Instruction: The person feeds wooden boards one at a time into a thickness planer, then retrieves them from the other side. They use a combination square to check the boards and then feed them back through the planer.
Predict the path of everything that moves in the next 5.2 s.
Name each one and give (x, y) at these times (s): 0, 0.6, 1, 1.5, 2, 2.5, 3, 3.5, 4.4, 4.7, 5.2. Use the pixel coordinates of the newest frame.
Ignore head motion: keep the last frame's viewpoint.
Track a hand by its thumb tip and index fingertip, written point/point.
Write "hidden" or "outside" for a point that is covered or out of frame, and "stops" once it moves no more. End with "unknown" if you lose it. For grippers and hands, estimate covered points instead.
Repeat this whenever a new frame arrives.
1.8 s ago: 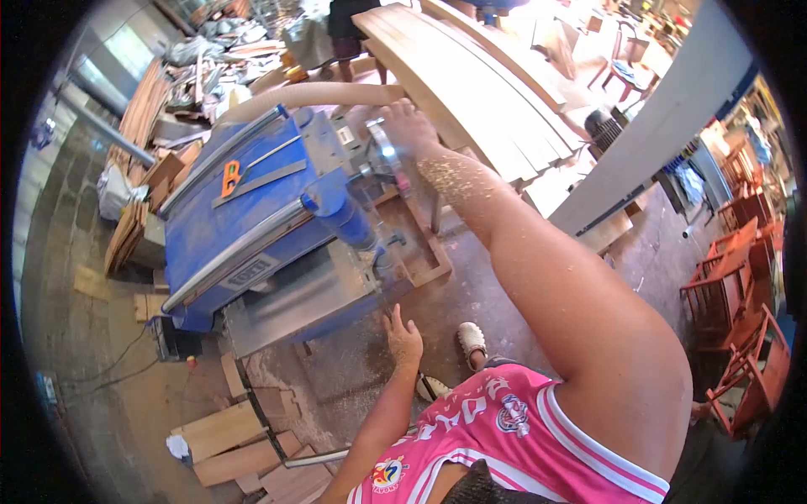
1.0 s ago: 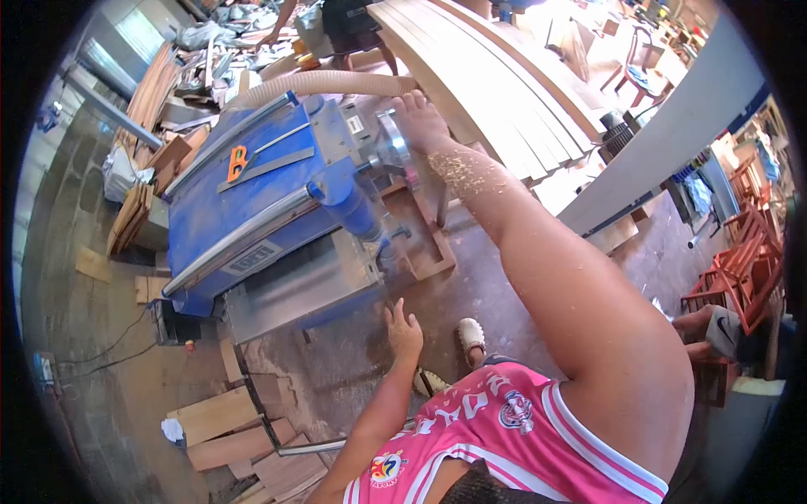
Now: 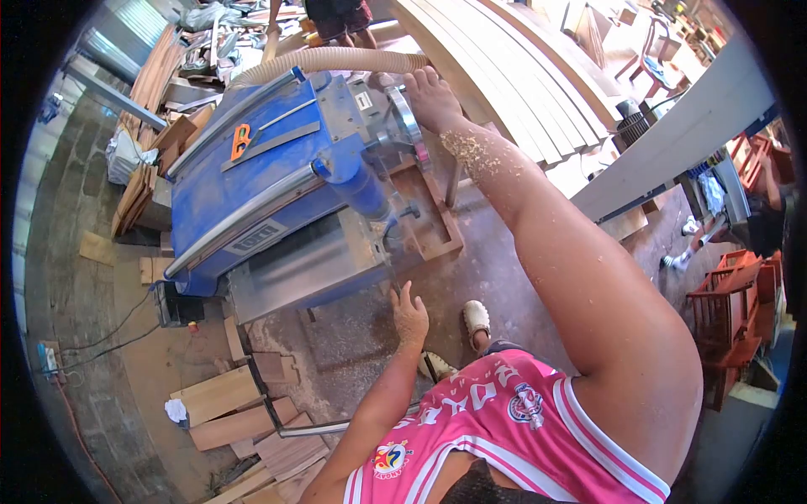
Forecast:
long pale wooden board: hidden hidden hidden hidden hidden hidden outside outside (588, 38) (646, 79) (712, 247)
left hand: (418, 299)/(407, 281) (419, 299)/(408, 282) (419, 299)/(408, 282) (419, 300)/(409, 284) (418, 299)/(411, 282) (418, 300)/(410, 283) (418, 298)/(410, 282) (412, 309)/(408, 289) (486, 341)/(466, 326) (511, 307)/(494, 288) (619, 204)/(623, 215)
right hand: (412, 93)/(410, 77) (413, 92)/(411, 77) (411, 94)/(408, 77) (412, 95)/(408, 79) (445, 157)/(444, 149) (502, 204)/(509, 173) (569, 265)/(588, 238) (627, 188)/(635, 176) (600, 85)/(606, 80) (641, 144)/(645, 134) (666, 394)/(678, 378)

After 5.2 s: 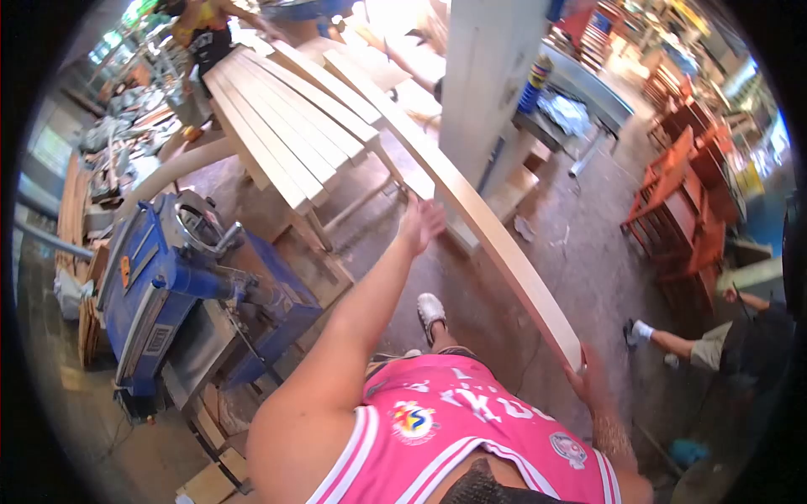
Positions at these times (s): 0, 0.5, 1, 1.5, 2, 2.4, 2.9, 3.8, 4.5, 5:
long pale wooden board: (456, 195) (526, 432) outside (308, 503) (276, 496) (280, 488) (299, 481) (277, 446) (276, 446) (266, 437)
long pale wooden board: (250, 141) (250, 141) (250, 141) (250, 141) (250, 141) (250, 141) (250, 141) (304, 132) (354, 315) (421, 477)
left hand: (409, 193)/(434, 199) (482, 350)/(535, 338) (350, 500)/(378, 484) (320, 469)/(323, 459) (313, 469)/(303, 452) (307, 454)/(299, 441) (310, 453)/(292, 437) (287, 429)/(275, 418) (271, 413)/(261, 402) (386, 408)/(421, 397)
right hand: (566, 370)/(577, 346) outside outside outside outside outside outside (365, 212)/(398, 190) (464, 420)/(480, 410) outside

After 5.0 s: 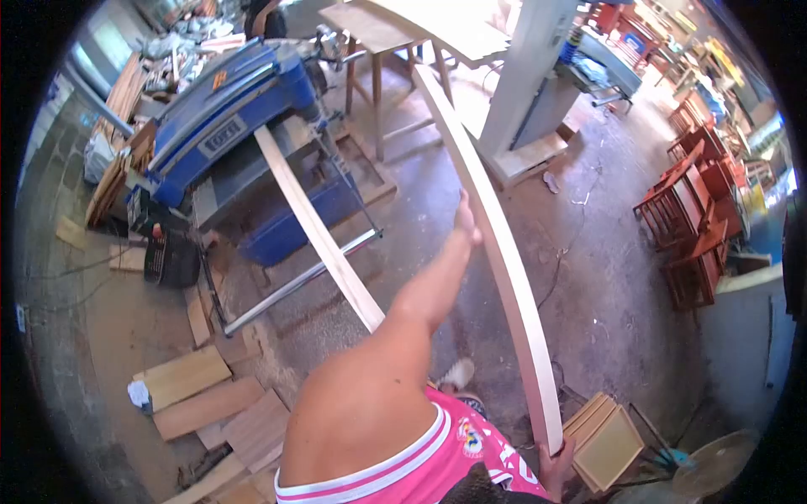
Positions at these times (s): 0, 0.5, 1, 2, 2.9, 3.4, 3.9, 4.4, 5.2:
long pale wooden board: (494, 233) (461, 437) (330, 427) (282, 325) (292, 307) (272, 274) (261, 244) stops
long pale wooden board: (430, 16) (430, 16) (430, 16) (430, 16) (430, 16) (430, 16) (426, 5) (457, 48) (540, 228)
left hand: (461, 179)/(490, 181) (427, 330)/(458, 325) (327, 345)/(337, 336) (309, 304)/(295, 279) (324, 310)/(292, 292) (316, 295)/(288, 275) (340, 166)/(317, 144) (441, 78)/(443, 89) (475, 200)/(506, 200)
right hand: (542, 449)/(559, 438) (538, 492)/(521, 493) outside/(495, 499) (388, 449)/(385, 444) (521, 368)/(523, 353) (479, 114)/(478, 121) (468, 64)/(466, 68) (549, 246)/(542, 244) (557, 412)/(567, 394)

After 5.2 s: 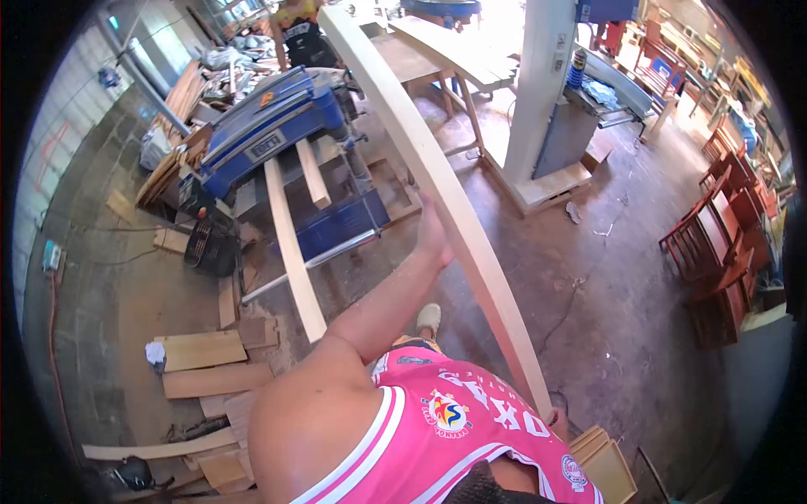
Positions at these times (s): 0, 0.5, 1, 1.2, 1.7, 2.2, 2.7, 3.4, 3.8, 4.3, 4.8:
long pale wooden board: (448, 202) (375, 279) (317, 285) (318, 286) (300, 278) (321, 281) (326, 276) (321, 245) (317, 227) (312, 225) (309, 216)
long pale wooden board: (441, 50) (441, 50) (441, 50) (441, 50) (441, 50) (441, 50) (441, 50) (441, 50) (445, 46) (445, 65) (454, 137)
left hand: (420, 191)/(456, 195) (379, 255)/(391, 256) (346, 286)/(352, 294) (342, 291)/(348, 294) (327, 297)/(316, 279) (353, 277)/(344, 260) (347, 266)/(344, 254) (345, 243)/(333, 224) (339, 233)/(331, 215) (333, 226)/(328, 209) (445, 148)/(470, 150)
right hand: (534, 430)/(547, 414) (513, 476)/(532, 463) (438, 499)/(454, 487) (430, 495)/(448, 482) (376, 423)/(398, 404) (361, 404)/(383, 377) (386, 353)/(388, 334) (472, 129)/(485, 123) (479, 86)/(500, 82) (481, 139)/(492, 132) (515, 345)/(530, 337)

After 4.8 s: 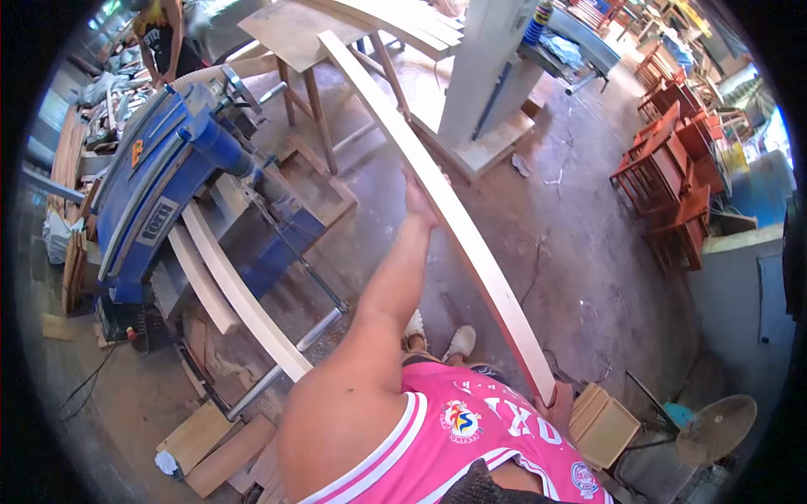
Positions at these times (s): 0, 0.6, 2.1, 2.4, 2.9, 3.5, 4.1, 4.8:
long pale wooden board: (441, 199) (483, 369) (271, 417) (273, 400) (273, 392) (268, 381) (217, 348) (217, 331)
long pale wooden board: (385, 23) (385, 23) (385, 23) (385, 23) (385, 23) (385, 23) (385, 23) (387, 62)
left hand: (399, 170)/(437, 170) (465, 400)/(522, 385) (270, 429)/(243, 414) (293, 407)/(277, 382) (277, 391)/(263, 371) (273, 387)/(242, 382) (264, 378)/(237, 371) (362, 84)/(361, 87)
right hand: (537, 400)/(550, 389) (549, 451)/(557, 441) outside (385, 497)/(383, 494) (384, 492)/(381, 480) (486, 414)/(490, 391) (438, 70)/(441, 80) (469, 179)/(466, 179)

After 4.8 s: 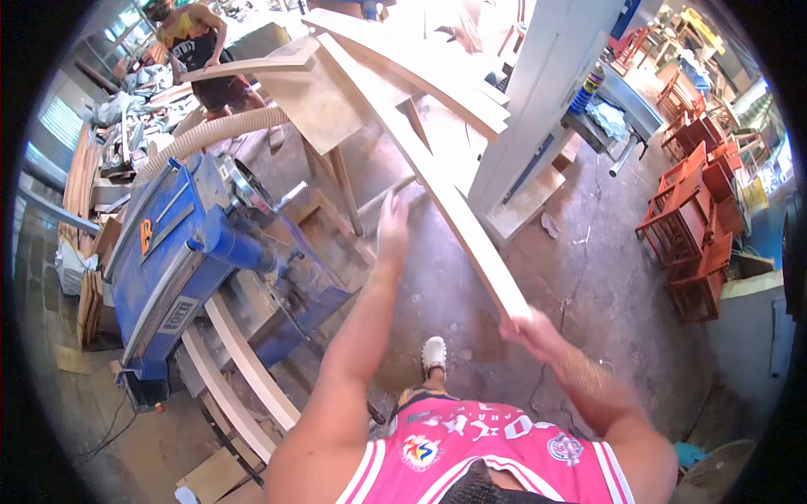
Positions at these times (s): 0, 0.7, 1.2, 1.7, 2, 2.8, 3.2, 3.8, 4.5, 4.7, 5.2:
long pale wooden board: (429, 174) (522, 400) (491, 490) outside outside outside (339, 499) (329, 491) (312, 476) (305, 458) (287, 443)
left hand: (399, 200)/(396, 195) (517, 376)/(541, 379) (494, 498)/(523, 498) outside (374, 503)/(382, 489) (372, 500)/(340, 494) (363, 492)/(345, 481) (349, 482)/(335, 471) (332, 471)/(319, 459) (327, 461)/(307, 449) (313, 450)/(294, 441)
right hand: (513, 321)/(509, 315) (566, 487)/(589, 473) (564, 502)/(573, 497) outside outside outside outside outside outside outside/(403, 503) (438, 214)/(444, 199)

